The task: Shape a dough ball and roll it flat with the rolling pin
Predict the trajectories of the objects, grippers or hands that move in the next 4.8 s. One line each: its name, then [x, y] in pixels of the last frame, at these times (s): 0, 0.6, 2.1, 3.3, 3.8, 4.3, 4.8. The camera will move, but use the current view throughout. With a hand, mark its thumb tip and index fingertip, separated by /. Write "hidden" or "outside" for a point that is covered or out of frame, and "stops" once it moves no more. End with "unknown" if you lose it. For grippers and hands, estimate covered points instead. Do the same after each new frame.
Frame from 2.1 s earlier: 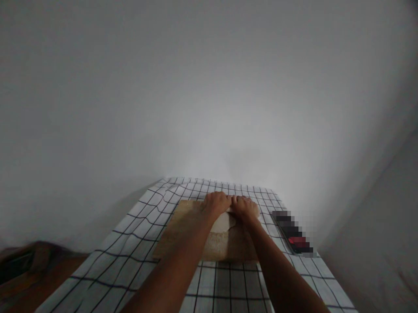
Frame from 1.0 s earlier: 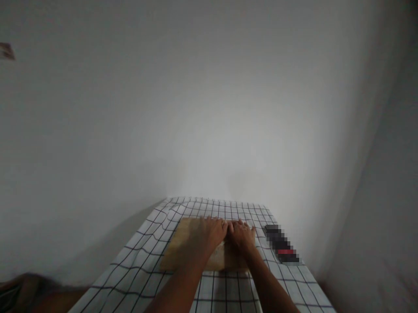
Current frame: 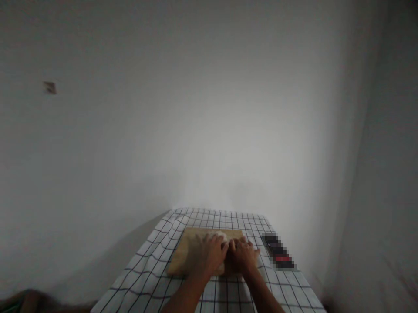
wooden rolling pin: [229, 249] [232, 249] [231, 232] [231, 238] stops
pale dough: [222, 238] [220, 239] [223, 247] stops
right hand: [232, 241]/[234, 245] [235, 248]/[238, 245] [238, 220]/[240, 225] [237, 234]/[238, 234] [238, 241]/[239, 238] unknown

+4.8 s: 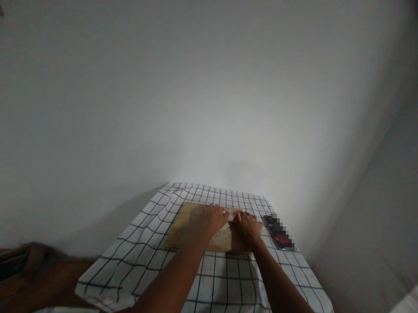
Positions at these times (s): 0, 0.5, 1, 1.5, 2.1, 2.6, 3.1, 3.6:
wooden rolling pin: [231, 218] [231, 215] [232, 212] [231, 209] [232, 211] [231, 215] [231, 217] [232, 224]
left hand: [229, 211]/[223, 213] [230, 207]/[223, 210] [228, 200]/[223, 204] [227, 199]/[222, 202] [226, 203]/[223, 204] [225, 206]/[221, 211] [225, 210]/[221, 212] [225, 218]/[220, 217]
right hand: [239, 214]/[239, 215] [239, 211]/[240, 214] [240, 204]/[241, 208] [240, 200]/[242, 206] [239, 209]/[241, 212] [240, 211]/[241, 215] [242, 218]/[241, 219] [241, 224]/[242, 226]

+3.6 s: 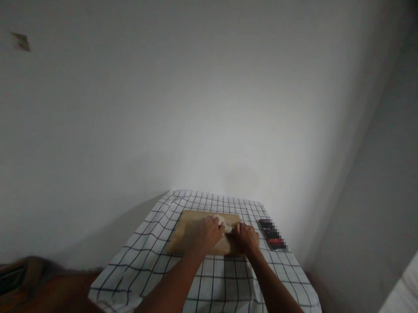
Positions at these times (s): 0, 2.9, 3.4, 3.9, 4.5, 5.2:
wooden rolling pin: [229, 229] [211, 218] [211, 221] [210, 233] [209, 231] [211, 219]
pale dough: [220, 223] [214, 229] [212, 229] [213, 226] [212, 224] [213, 228]
left hand: [222, 224]/[218, 223] [202, 212]/[201, 213] [203, 217]/[203, 216] [201, 223]/[202, 222] [200, 225]/[201, 222] [202, 215]/[201, 214]
right hand: [237, 228]/[238, 230] [222, 213]/[221, 214] [223, 218]/[221, 220] [221, 223]/[221, 220] [220, 224]/[222, 219] [221, 212]/[222, 217]

